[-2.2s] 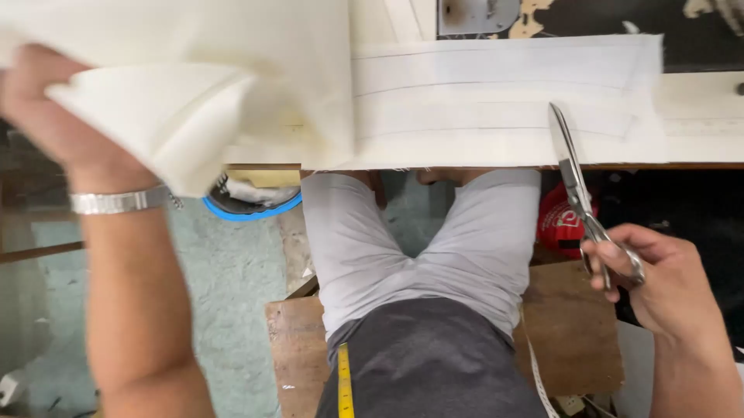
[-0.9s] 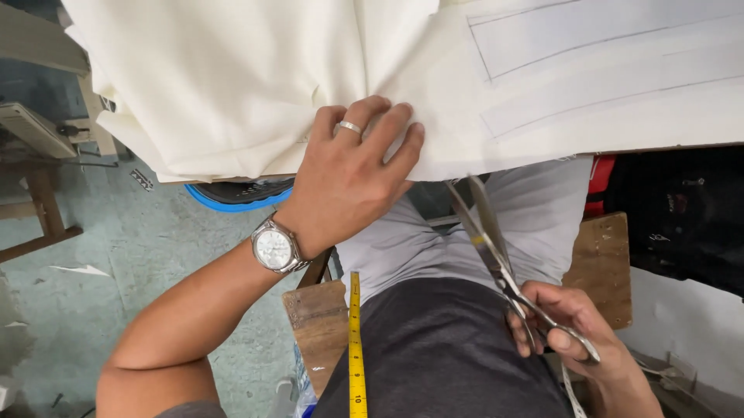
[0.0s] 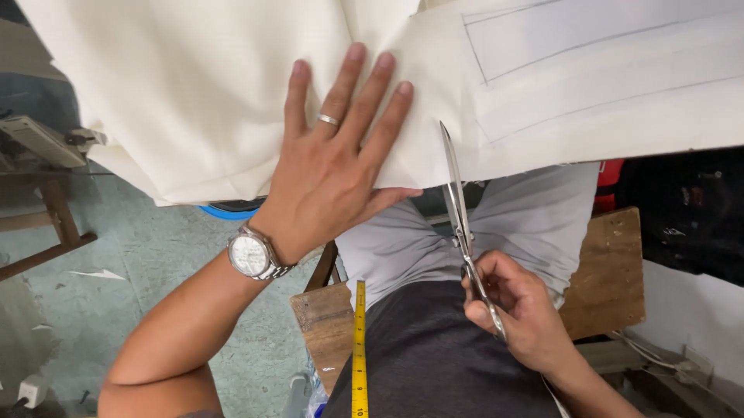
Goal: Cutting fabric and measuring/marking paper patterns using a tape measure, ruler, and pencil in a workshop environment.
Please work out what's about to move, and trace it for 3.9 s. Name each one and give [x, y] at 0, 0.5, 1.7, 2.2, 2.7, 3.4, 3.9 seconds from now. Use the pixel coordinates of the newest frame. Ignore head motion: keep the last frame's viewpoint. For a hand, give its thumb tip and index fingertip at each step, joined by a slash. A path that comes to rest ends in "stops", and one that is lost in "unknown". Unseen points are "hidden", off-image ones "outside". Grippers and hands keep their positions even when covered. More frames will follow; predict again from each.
large cream fabric: [244, 93] [240, 94] [204, 107] [209, 104] [193, 186] [246, 169] [246, 169]
white fabric piece with collar outlines: [610, 79] [610, 79] [610, 79] [610, 79] [610, 79] [550, 62] [391, 42]
metal tailor's scissors: [463, 238] [442, 201] [406, 197] [360, 163] [628, 237] outside outside
left hand: [428, 192]/[410, 82] [423, 183]/[405, 106] [394, 154]/[330, 29] [336, 144]/[254, 51] [89, 181]/[91, 177] [467, 155]/[440, 94] [447, 90]/[432, 10]
right hand: [467, 307]/[469, 291] [463, 285]/[458, 272] [446, 273]/[444, 270] [437, 224]/[440, 223] [667, 279]/[655, 251] outside outside

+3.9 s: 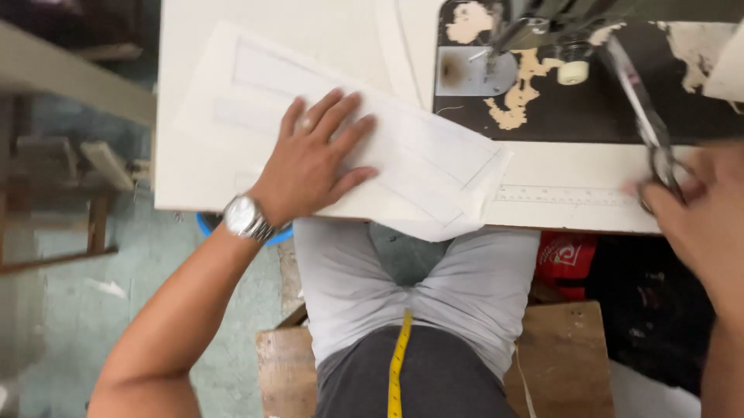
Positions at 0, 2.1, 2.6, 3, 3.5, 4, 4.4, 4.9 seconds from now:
white fabric piece with collar outlines: [343, 134] [418, 156] stops
metal tailor's scissors: [651, 125] hidden hidden [557, 224] hidden hidden hidden hidden
yellow tape measure: [398, 366] hidden hidden [514, 318] [380, 212] [351, 247] [338, 178] [327, 188]

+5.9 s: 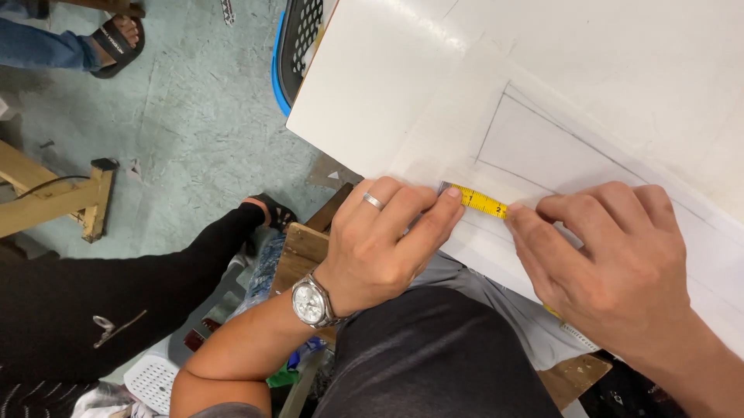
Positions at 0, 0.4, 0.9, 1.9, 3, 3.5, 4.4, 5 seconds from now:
yellow tape measure: [485, 204] [486, 205] [488, 203] [491, 203] [524, 213] [562, 230] [610, 250] [625, 268]
left hand: [459, 201]/[455, 195] [465, 202]/[455, 195] [475, 204]/[455, 195] [474, 204]/[456, 191] [520, 207]/[513, 210] [517, 204]/[522, 202] [608, 243]/[601, 240] [615, 245]/[610, 245]
right hand: [517, 202]/[520, 215] [511, 207]/[516, 213] [513, 208]/[517, 215] [526, 205]/[527, 219] [532, 199]/[540, 227] [608, 244]/[614, 259] [610, 245]/[611, 256] [675, 292]/[662, 299]

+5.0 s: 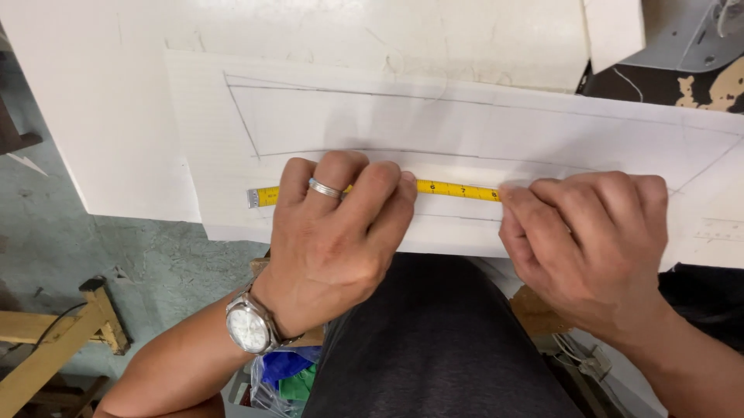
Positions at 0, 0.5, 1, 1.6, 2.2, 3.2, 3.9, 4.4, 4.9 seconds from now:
yellow tape measure: [448, 189] [447, 190] [342, 182] [460, 201] [462, 199] [461, 200] [460, 197] [458, 199] [356, 200]
left hand: [399, 181]/[403, 181] [397, 182]/[404, 180] [473, 196]/[473, 197] [410, 197]/[423, 201] [418, 195]/[429, 197] [406, 205]/[423, 211] [413, 201]/[422, 218] [411, 201]/[423, 212] [490, 205]/[487, 211]
right hand: [523, 182]/[512, 196] [509, 182]/[509, 193] [485, 191]/[497, 190] [539, 189]/[522, 205] [548, 189]/[527, 200] [522, 191]/[513, 202] [531, 186]/[516, 197] [521, 189]/[513, 197] [512, 190]/[511, 197]

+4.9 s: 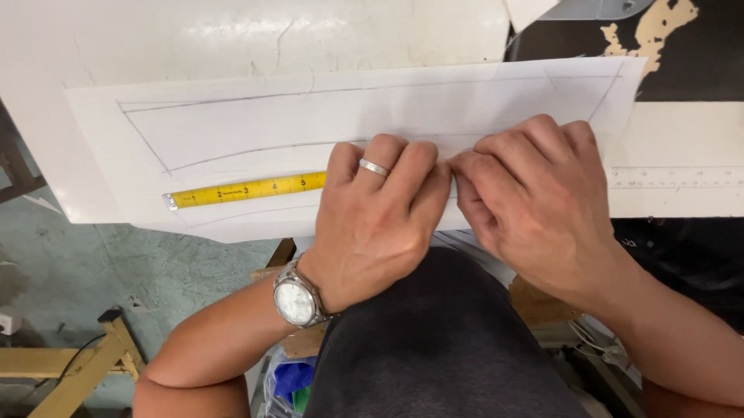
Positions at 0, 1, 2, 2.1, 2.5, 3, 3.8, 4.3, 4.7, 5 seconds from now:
yellow tape measure: [308, 181] [417, 177] [338, 180] [336, 181] [341, 179] stops
left hand: [427, 167]/[431, 177] [377, 169]/[378, 191] [450, 171]/[441, 211] [455, 168]/[444, 207] [455, 168]/[452, 192] [461, 170]/[459, 184] stops
right hand: [463, 159]/[462, 166] [505, 168]/[484, 178] [560, 183]/[543, 185] [573, 185]/[550, 197] [554, 186]/[538, 190] [545, 190]/[531, 191] [561, 199]/[536, 192] [558, 200]/[538, 192] stops

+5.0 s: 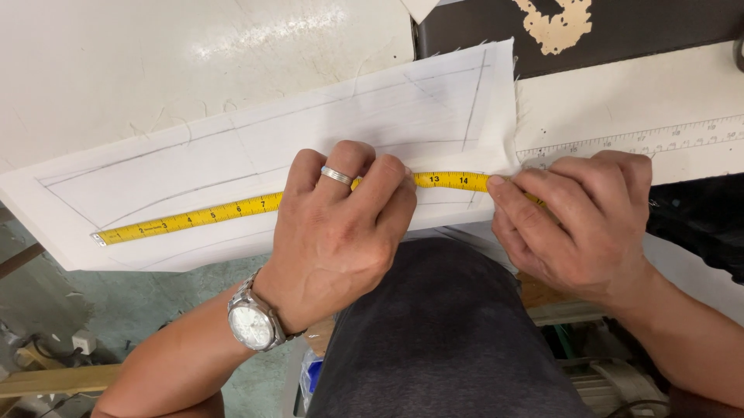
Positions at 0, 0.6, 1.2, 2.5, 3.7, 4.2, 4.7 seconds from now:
yellow tape measure: [274, 202] [273, 203] [272, 202] [329, 173] [364, 204] [328, 165] [328, 173]
left hand: [383, 178]/[391, 194] [381, 177]/[391, 193] [381, 180]/[391, 193] [485, 233]/[472, 182] [493, 249]/[481, 198] [500, 233]/[486, 191] [503, 254]/[477, 197]

